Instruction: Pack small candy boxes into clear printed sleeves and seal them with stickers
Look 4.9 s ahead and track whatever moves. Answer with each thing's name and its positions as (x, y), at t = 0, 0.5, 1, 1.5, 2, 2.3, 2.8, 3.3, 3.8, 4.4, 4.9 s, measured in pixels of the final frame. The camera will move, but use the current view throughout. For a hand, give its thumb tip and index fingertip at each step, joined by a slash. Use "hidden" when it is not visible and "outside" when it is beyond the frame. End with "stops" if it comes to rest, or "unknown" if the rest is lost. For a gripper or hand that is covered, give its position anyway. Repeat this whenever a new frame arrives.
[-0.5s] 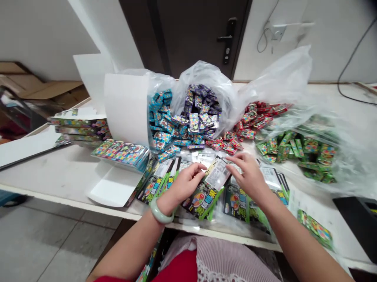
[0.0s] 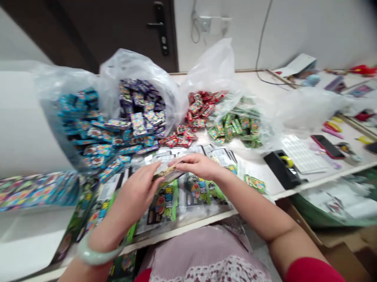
black and green printed sleeve: (167, 172) (173, 170) (182, 163) (176, 165) (180, 189) (193, 202) (188, 214) (183, 219) stops
left hand: (163, 178)/(164, 164) (164, 167)/(166, 161) (174, 177)/(174, 176) (168, 181)/(170, 178) (176, 176)/(179, 171) (188, 192)/(187, 184) (178, 194)/(178, 177) (174, 187)/(174, 177) (176, 186)/(173, 188) (176, 198)/(179, 194) (175, 195)/(176, 191)
right hand: (176, 168)/(172, 169) (180, 174)/(177, 156) (185, 156)/(187, 152) (181, 178)/(184, 177) (190, 203)/(190, 200) (202, 181)/(208, 158) (203, 190)/(200, 174) (199, 185)/(195, 179) (191, 185)/(191, 186) (190, 188)/(196, 190) (196, 191)/(192, 191)

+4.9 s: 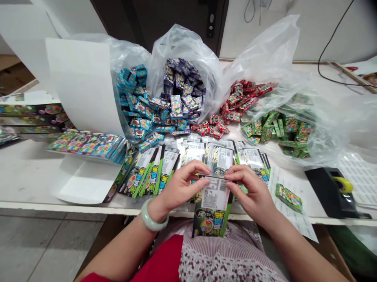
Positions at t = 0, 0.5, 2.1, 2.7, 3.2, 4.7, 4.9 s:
black and green printed sleeve: (212, 206) (219, 206) (217, 203) (217, 202) (195, 163) (201, 165) (202, 170)
small green candy box: hidden hidden hidden hidden (274, 129) (239, 166) (235, 171)
left hand: (208, 180)/(210, 177) (211, 179)/(214, 176) (215, 172)/(216, 175) (219, 177)/(218, 172) (178, 143)/(175, 140) (196, 180)/(201, 150) (197, 185)/(203, 153)
right hand: (229, 183)/(227, 182) (236, 181)/(234, 181) (224, 169)/(229, 172) (219, 169)/(221, 169) (265, 133)/(265, 131) (242, 181)/(234, 150) (238, 184)/(224, 159)

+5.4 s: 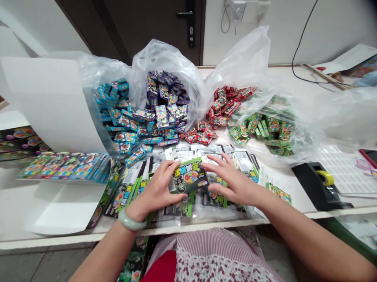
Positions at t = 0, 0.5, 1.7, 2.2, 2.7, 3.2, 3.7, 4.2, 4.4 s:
black and green printed sleeve: (185, 177) (172, 176) (176, 179) (179, 183) (154, 178) (150, 180) (155, 178) (166, 186) (170, 186)
small purple candy box: hidden hidden hidden hidden hidden (172, 113) (203, 164) (210, 163) (200, 170)
left hand: (184, 193)/(182, 162) (172, 188)/(168, 161) (175, 196)/(171, 165) (177, 201)/(176, 168) (160, 193)/(148, 165) (152, 194)/(139, 167) (157, 192)/(147, 167) (166, 201)/(163, 171) (169, 202)/(165, 171)

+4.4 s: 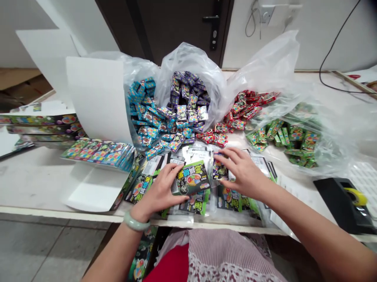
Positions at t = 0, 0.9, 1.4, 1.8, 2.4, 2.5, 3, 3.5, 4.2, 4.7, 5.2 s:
black and green printed sleeve: (188, 179) (163, 179) (159, 179) (162, 178) (173, 177) (175, 177) (180, 177) (197, 181) (197, 179) (225, 207) (222, 211)
small blue candy box: hidden hidden hidden (189, 129) (223, 164) (223, 167) (230, 166) (225, 177) (219, 170) (219, 172) (217, 178)
left hand: (186, 195)/(185, 165) (169, 197)/(158, 165) (161, 196)/(149, 167) (165, 193)/(154, 166) (175, 190)/(168, 163) (176, 190)/(170, 163) (181, 191)/(175, 164) (194, 197)/(195, 165) (197, 197)/(193, 165) (218, 197)/(212, 174) (216, 198)/(213, 177)
right hand: (224, 178)/(215, 157) (178, 132)/(177, 126) (172, 127)/(168, 108) (193, 129)/(194, 124) (225, 156)/(223, 153) (224, 158)/(223, 155) (232, 179)/(226, 156) (232, 191)/(218, 172) (222, 190)/(219, 164) (231, 184)/(223, 172) (230, 190)/(224, 179)

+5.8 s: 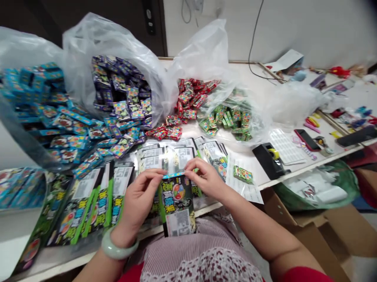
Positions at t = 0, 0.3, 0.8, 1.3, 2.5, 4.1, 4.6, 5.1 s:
black and green printed sleeve: (178, 206) (179, 207) (171, 219) (174, 216) (184, 203) (181, 216) outside hidden
small blue candy box: (174, 175) (175, 177) (170, 189) (174, 184) hidden hidden hidden hidden
left hand: (161, 178)/(162, 178) (165, 179)/(165, 179) (162, 186)/(162, 190) (165, 191)/(168, 190) (174, 179)/(176, 179) (150, 247)/(154, 229) outside unknown
right hand: (186, 174)/(187, 175) (182, 178)/(186, 176) (176, 183)/(181, 185) (186, 187)/(181, 185) (229, 154)/(230, 157) (179, 190)/(183, 192) (191, 180)/(189, 180) (258, 169)/(257, 165)

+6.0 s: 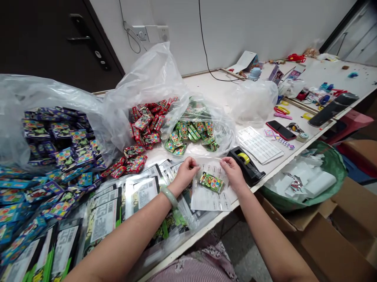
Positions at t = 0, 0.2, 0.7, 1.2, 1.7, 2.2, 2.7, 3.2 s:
white sticker sheet: (211, 186) (209, 183) (210, 187) (213, 191) (213, 195) (214, 198) (215, 200) (217, 201)
small green candy box: (211, 183) (208, 180) (210, 184) (214, 187) (214, 190) (216, 194) (217, 196) (220, 198)
left hand: (199, 167)/(196, 166) (197, 165)/(196, 165) (200, 168)/(202, 163) (205, 172)/(205, 171) (206, 173)/(205, 173) (210, 174)/(208, 175) (212, 176)/(209, 177) (206, 176)/(203, 177)
right hand: (221, 161)/(222, 160) (224, 164)/(228, 160) (223, 169)/(222, 165) (225, 172)/(225, 173) (225, 174)/(226, 175) (219, 177)/(222, 179) (213, 180)/(218, 181) (216, 180)/(220, 181)

